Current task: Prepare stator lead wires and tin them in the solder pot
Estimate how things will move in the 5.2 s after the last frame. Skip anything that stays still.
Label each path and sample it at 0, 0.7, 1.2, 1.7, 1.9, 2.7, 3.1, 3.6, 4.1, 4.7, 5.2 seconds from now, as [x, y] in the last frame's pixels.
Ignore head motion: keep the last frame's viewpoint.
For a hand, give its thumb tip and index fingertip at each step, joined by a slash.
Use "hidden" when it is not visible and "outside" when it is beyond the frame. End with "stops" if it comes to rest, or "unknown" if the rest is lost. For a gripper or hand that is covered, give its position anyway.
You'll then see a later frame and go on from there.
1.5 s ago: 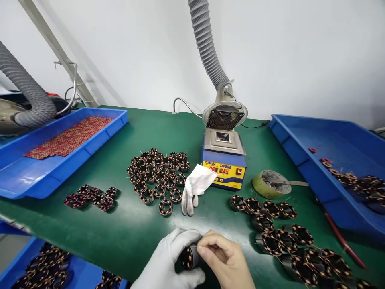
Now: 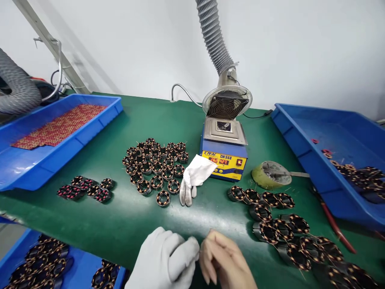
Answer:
black stator with copper windings: [174, 259] [173, 267] [171, 262] [173, 261] [173, 262] [174, 262] [175, 264] [177, 265] [174, 252] [185, 248] [186, 248]
left hand: [187, 243]/[195, 244] [187, 242]/[192, 248] [188, 240]/[193, 245] [192, 238]/[195, 244] [187, 243]/[194, 242] [188, 239]/[195, 247] [191, 241]/[196, 244] [189, 243]/[196, 251] [186, 250]/[196, 245] [192, 262]/[202, 234] [204, 264]/[196, 233]
right hand: [209, 240]/[207, 269] [208, 251]/[200, 252] [197, 248]/[193, 251] [203, 247]/[197, 250] [203, 242]/[202, 263] [200, 248]/[198, 252] [207, 239]/[209, 268] [210, 237]/[214, 272] [225, 227]/[224, 240] [203, 242]/[196, 248] [198, 244]/[203, 258]

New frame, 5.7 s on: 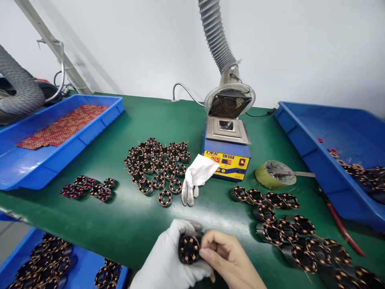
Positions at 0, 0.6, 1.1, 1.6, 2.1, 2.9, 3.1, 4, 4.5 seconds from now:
black stator with copper windings: [189, 249] [189, 252] [182, 254] [181, 263] [182, 266] [181, 265] [181, 265] hidden hidden
left hand: [206, 266]/[196, 238] [202, 249]/[207, 255] [194, 243]/[203, 253] [197, 245]/[203, 249] [195, 243]/[203, 248] [197, 249]/[202, 248] [201, 249]/[204, 251] [198, 249]/[202, 251] [196, 250]/[201, 255]
right hand: [200, 245]/[204, 256] [206, 238]/[212, 262] [209, 250]/[201, 246] [210, 251]/[202, 252] [208, 252]/[202, 260] [213, 246]/[210, 264] [210, 250]/[205, 253] [212, 242]/[218, 282] [212, 241]/[217, 281]

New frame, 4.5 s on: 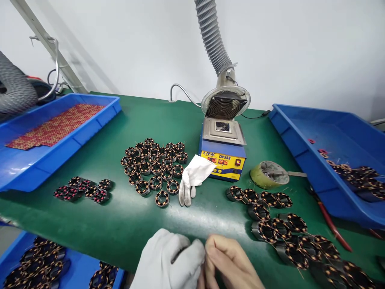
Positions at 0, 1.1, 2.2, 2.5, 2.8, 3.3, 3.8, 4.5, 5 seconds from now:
black stator with copper windings: hidden [185, 243] [186, 252] [185, 253] [185, 254] [175, 254] [178, 266] [176, 261] [177, 267]
left hand: [193, 250]/[197, 254] [207, 265]/[197, 227] [194, 266]/[199, 246] [192, 266]/[200, 243] [197, 259]/[200, 248] [188, 247]/[199, 254] [192, 242]/[201, 254] [193, 244]/[199, 254] [191, 245]/[198, 256]
right hand: [209, 240]/[214, 279] [197, 247]/[198, 257] [205, 244]/[203, 239] [207, 242]/[207, 253] [201, 241]/[207, 257] [213, 243]/[207, 245] [216, 238]/[209, 260] [206, 248]/[201, 258] unknown

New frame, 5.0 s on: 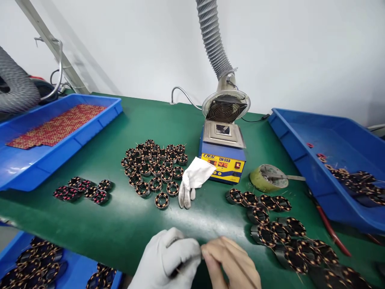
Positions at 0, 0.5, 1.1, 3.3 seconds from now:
black stator with copper windings: [177, 269] [176, 261] [176, 258] [191, 220]
black stator with red windings: [100, 197] [100, 197] [100, 197] [166, 247]
left hand: [191, 247]/[197, 258] [191, 245]/[198, 254] [193, 242]/[197, 253] [168, 238]/[181, 212]

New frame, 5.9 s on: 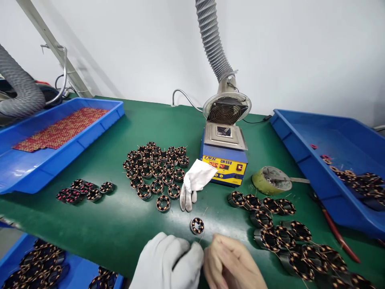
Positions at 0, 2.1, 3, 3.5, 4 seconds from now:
black stator with red windings: hidden hidden hidden [181, 262] [189, 242]
left hand: [191, 253]/[199, 252] [195, 255]/[202, 252] [193, 251]/[203, 254] [196, 260]/[201, 259] [192, 249]/[189, 209]
right hand: [213, 242]/[214, 276] [214, 238]/[220, 280] [209, 243]/[212, 269] [210, 260]/[205, 267] [210, 233]/[206, 245]

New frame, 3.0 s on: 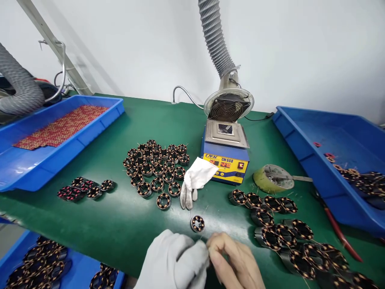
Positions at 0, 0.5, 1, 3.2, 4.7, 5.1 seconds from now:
black stator with red windings: hidden [181, 260] [190, 240] [180, 257] [181, 265] hidden
left hand: [194, 249]/[203, 253] [197, 258]/[201, 257] [192, 247]/[189, 208] [193, 245]/[205, 252] [194, 244]/[201, 253] [196, 245]/[200, 253]
right hand: [210, 241]/[213, 268] [210, 259]/[206, 266] [210, 231]/[207, 243] [210, 250]/[201, 244] unknown

